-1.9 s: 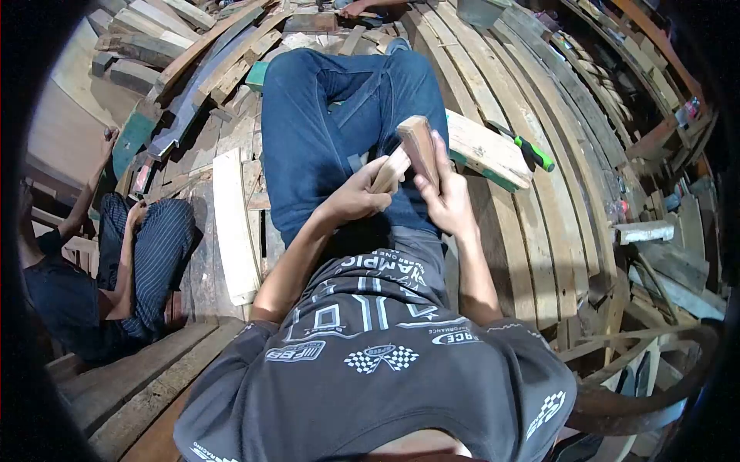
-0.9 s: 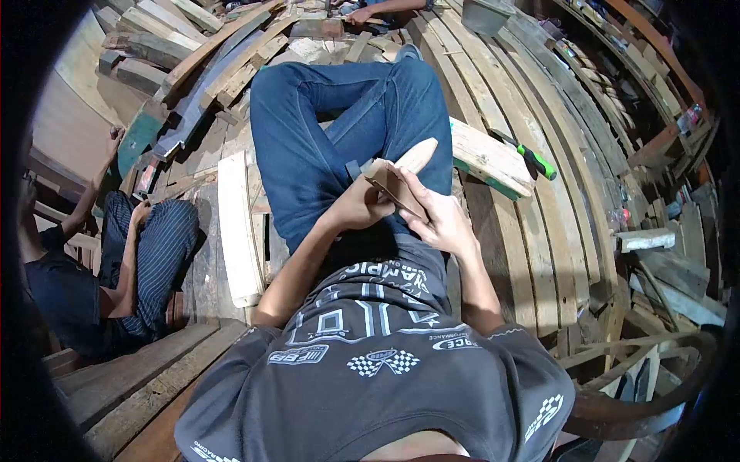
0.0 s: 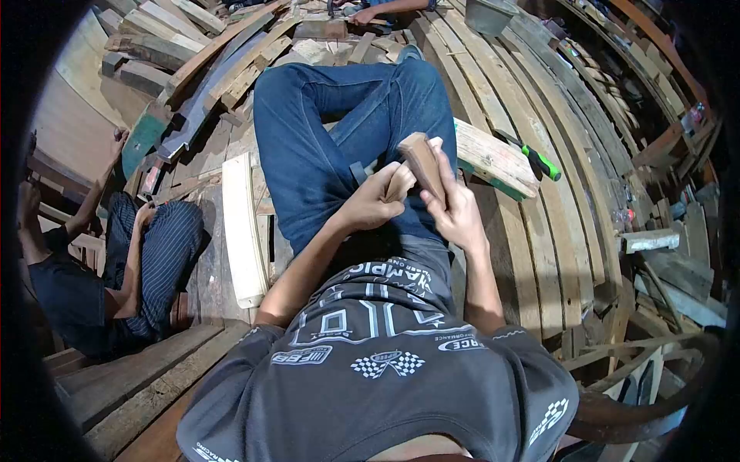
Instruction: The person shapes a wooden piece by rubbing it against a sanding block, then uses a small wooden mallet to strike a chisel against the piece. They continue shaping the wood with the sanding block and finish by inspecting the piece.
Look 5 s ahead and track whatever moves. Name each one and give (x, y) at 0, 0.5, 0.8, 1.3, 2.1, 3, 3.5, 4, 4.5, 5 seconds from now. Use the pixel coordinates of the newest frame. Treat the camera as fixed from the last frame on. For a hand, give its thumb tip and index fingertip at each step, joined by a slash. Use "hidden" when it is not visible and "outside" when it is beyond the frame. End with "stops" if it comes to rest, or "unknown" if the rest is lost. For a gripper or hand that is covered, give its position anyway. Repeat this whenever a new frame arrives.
brown sanding block: (424, 167) (414, 179) (407, 192) (440, 159) (405, 188) (418, 175) (420, 176) (411, 183) (424, 177) (418, 173)
right hand: (428, 194)/(440, 148) (418, 202)/(430, 157) (419, 216)/(419, 171) (438, 187)/(451, 143) (409, 213)/(413, 168) (418, 200)/(429, 156) (423, 197)/(432, 155) (413, 207)/(423, 161) (422, 200)/(434, 157) (418, 199)/(430, 154)

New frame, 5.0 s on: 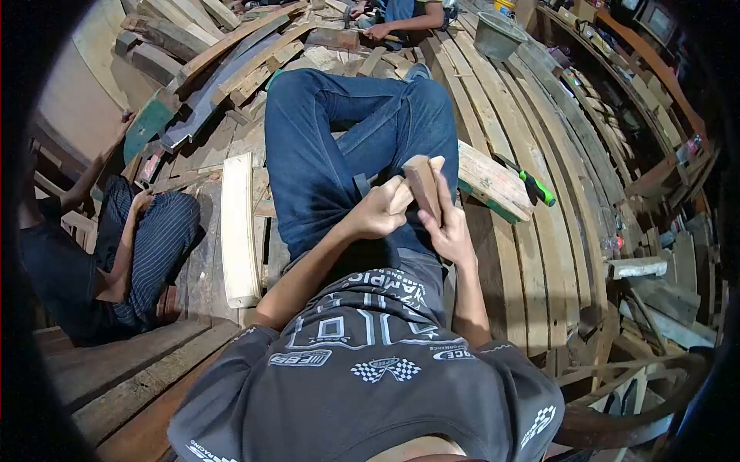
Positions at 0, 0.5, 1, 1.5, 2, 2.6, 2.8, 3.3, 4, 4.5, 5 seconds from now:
brown sanding block: (423, 189) (430, 180) (407, 202) (404, 192) (435, 171) (444, 177) (416, 201) (441, 188) (419, 209) (445, 184) (424, 194)
left hand: (400, 218)/(411, 185) (396, 222)/(408, 191) (399, 219)/(409, 190) (399, 217)/(409, 191) (400, 219)/(406, 191) (400, 226)/(405, 204) (401, 219)/(404, 198) (400, 222)/(406, 200) (399, 221)/(408, 201) (399, 222)/(412, 194) (397, 218)/(406, 194)
right hand: (422, 214)/(437, 172) (425, 201)/(441, 161) (414, 223)/(419, 182) (414, 215)/(417, 172) (431, 195)/(445, 156) (436, 202)/(455, 162) (422, 221)/(426, 181) (440, 207)/(456, 169) (425, 228)/(427, 189) (442, 209)/(455, 168) (428, 214)/(436, 173)

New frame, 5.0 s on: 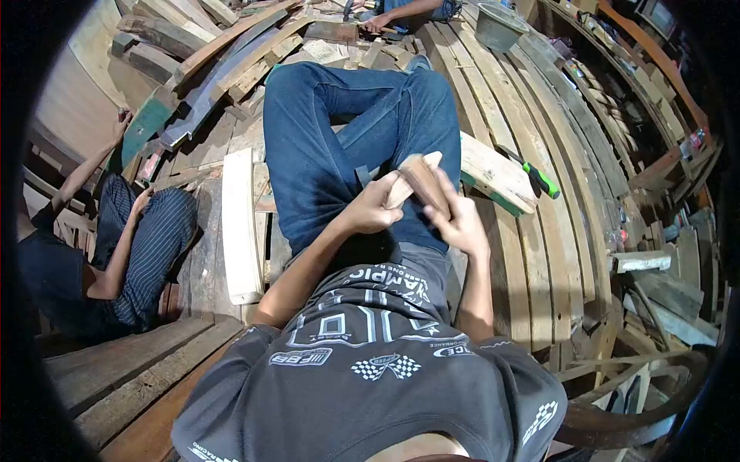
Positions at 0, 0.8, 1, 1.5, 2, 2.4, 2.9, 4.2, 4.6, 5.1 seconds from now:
pale tapered wooden piece: (410, 180) (413, 173) (412, 177) (409, 177) (409, 175) (378, 160) (383, 165) (374, 116) (381, 134) (415, 162)
brown sanding block: (425, 187) (412, 186) (446, 165) (425, 179) (498, 155) (483, 184) stops
left hand: (399, 211)/(408, 187) (399, 207)/(410, 180) (400, 210)/(405, 188) (401, 208)/(402, 184) (399, 205)/(406, 187) (369, 152)/(387, 173) (374, 155)/(394, 173) (354, 86)/(379, 124) (361, 98)/(397, 124) (399, 132)/(442, 147)
right hand: (430, 207)/(438, 165) (415, 207)/(427, 163) (439, 190)/(457, 151) (429, 201)/(439, 158) (488, 167)/(510, 146) (471, 197)/(498, 177) stops

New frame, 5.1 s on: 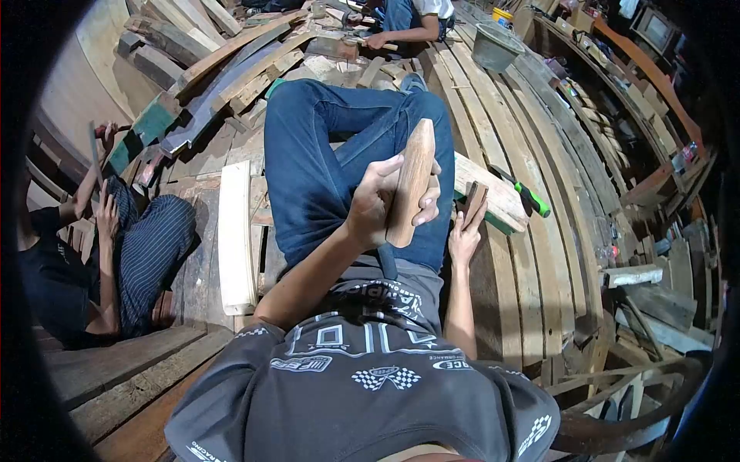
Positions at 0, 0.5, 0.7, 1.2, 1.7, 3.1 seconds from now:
pale tapered wooden piece: (412, 182) (419, 190) (421, 191) (422, 194) (423, 194) (406, 182)
brown sanding block: (474, 206) (474, 207) (475, 206) (475, 207) (474, 207) (460, 191)
left hand: (397, 153)/(437, 168) (414, 162)/(443, 175) (422, 163)/(445, 179) (418, 177)/(443, 179) (429, 175)/(445, 179) (444, 194)/(420, 154)
right hand: (461, 213)/(489, 200) (462, 212)/(490, 199) (461, 214)/(489, 200) (462, 214)/(491, 200) (462, 214)/(489, 200) (448, 212)/(478, 183)

